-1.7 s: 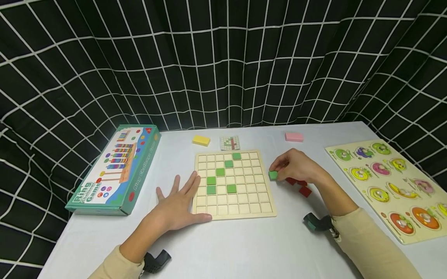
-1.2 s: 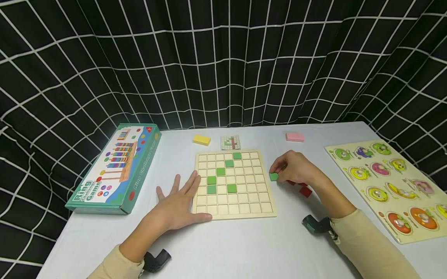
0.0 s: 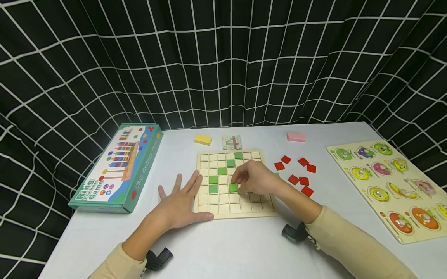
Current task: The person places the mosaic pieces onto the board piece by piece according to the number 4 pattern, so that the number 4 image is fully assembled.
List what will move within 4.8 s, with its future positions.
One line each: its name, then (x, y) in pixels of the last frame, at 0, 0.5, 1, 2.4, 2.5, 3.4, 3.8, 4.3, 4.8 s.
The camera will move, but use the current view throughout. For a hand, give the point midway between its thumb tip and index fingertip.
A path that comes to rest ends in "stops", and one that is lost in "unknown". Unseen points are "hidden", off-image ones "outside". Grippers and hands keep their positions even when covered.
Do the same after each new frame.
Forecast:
green square tile: (277, 175) (277, 175) (277, 175) hidden hidden (275, 177) (276, 176) (273, 174) (262, 177)
light green square tile: (233, 188) (233, 188) (229, 187) (223, 188) stops
right hand: (242, 188) (242, 189) (237, 188) (253, 179) (257, 178) (281, 176) (281, 177) (279, 174) (266, 177)

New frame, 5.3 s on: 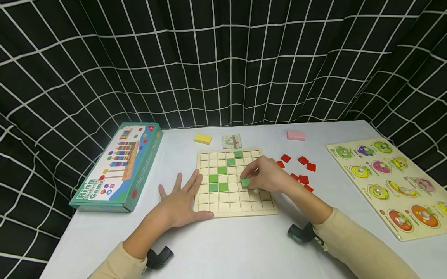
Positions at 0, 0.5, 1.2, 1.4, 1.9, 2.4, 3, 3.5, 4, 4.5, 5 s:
green square tile: (246, 182) (236, 186) stops
red square tile: (281, 164) (281, 164) (281, 164) (281, 164) (281, 164) (281, 164) (281, 164) (279, 164) (278, 166) (273, 164) (263, 161)
right hand: (251, 184) (242, 188) (239, 189) (239, 189) (243, 182) (262, 168) (278, 164) (283, 165) (283, 166) (277, 165) (268, 162)

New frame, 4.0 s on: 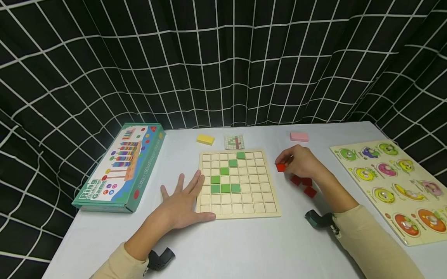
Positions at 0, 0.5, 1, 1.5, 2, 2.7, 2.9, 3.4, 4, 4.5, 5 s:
red square tile: (281, 167) (276, 166) (266, 162) (254, 162) (245, 161) stops
right hand: (286, 168) (280, 167) (271, 164) (260, 163) (250, 163) (247, 164) (247, 164) (246, 164) (246, 163) (258, 156) (280, 152)

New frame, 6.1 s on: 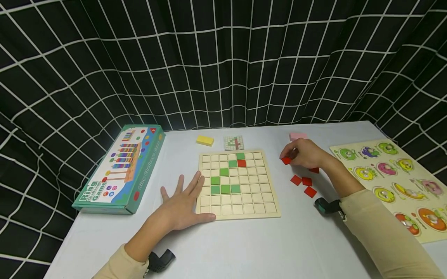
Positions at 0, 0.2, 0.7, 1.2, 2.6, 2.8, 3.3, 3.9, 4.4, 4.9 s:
red square tile: (286, 160) (284, 160) (277, 162) (264, 165) (243, 170) stops
right hand: (290, 161) (289, 160) (282, 162) (270, 165) (249, 172) (249, 172) (249, 171) (262, 165) (280, 169) (295, 177)

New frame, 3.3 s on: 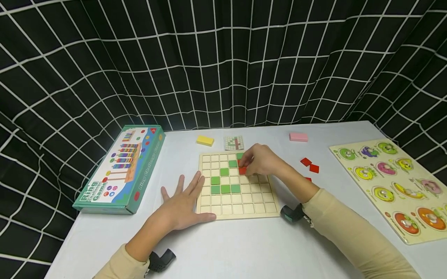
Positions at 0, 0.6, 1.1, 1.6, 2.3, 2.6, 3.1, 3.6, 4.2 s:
red square tile: (296, 180) (296, 180) (296, 180) (296, 180) (293, 178) (291, 177) (289, 177) (281, 175) (262, 175)
right hand: (249, 171) (262, 164) (280, 169) (295, 177) (296, 179) (295, 179) (293, 179) (285, 176) (266, 177)

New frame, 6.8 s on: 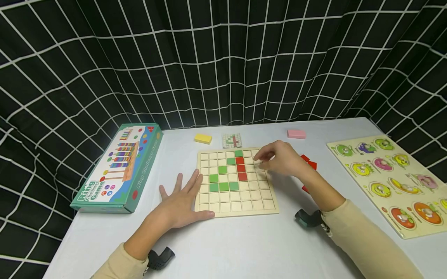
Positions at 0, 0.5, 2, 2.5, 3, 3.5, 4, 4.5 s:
red square tile: (313, 165) hidden (311, 164) (312, 163) (301, 162) (282, 165) (267, 172) (254, 177)
right hand: (263, 163) (290, 157) (315, 165) (315, 163) (305, 163) (286, 168) (272, 174) (259, 180)

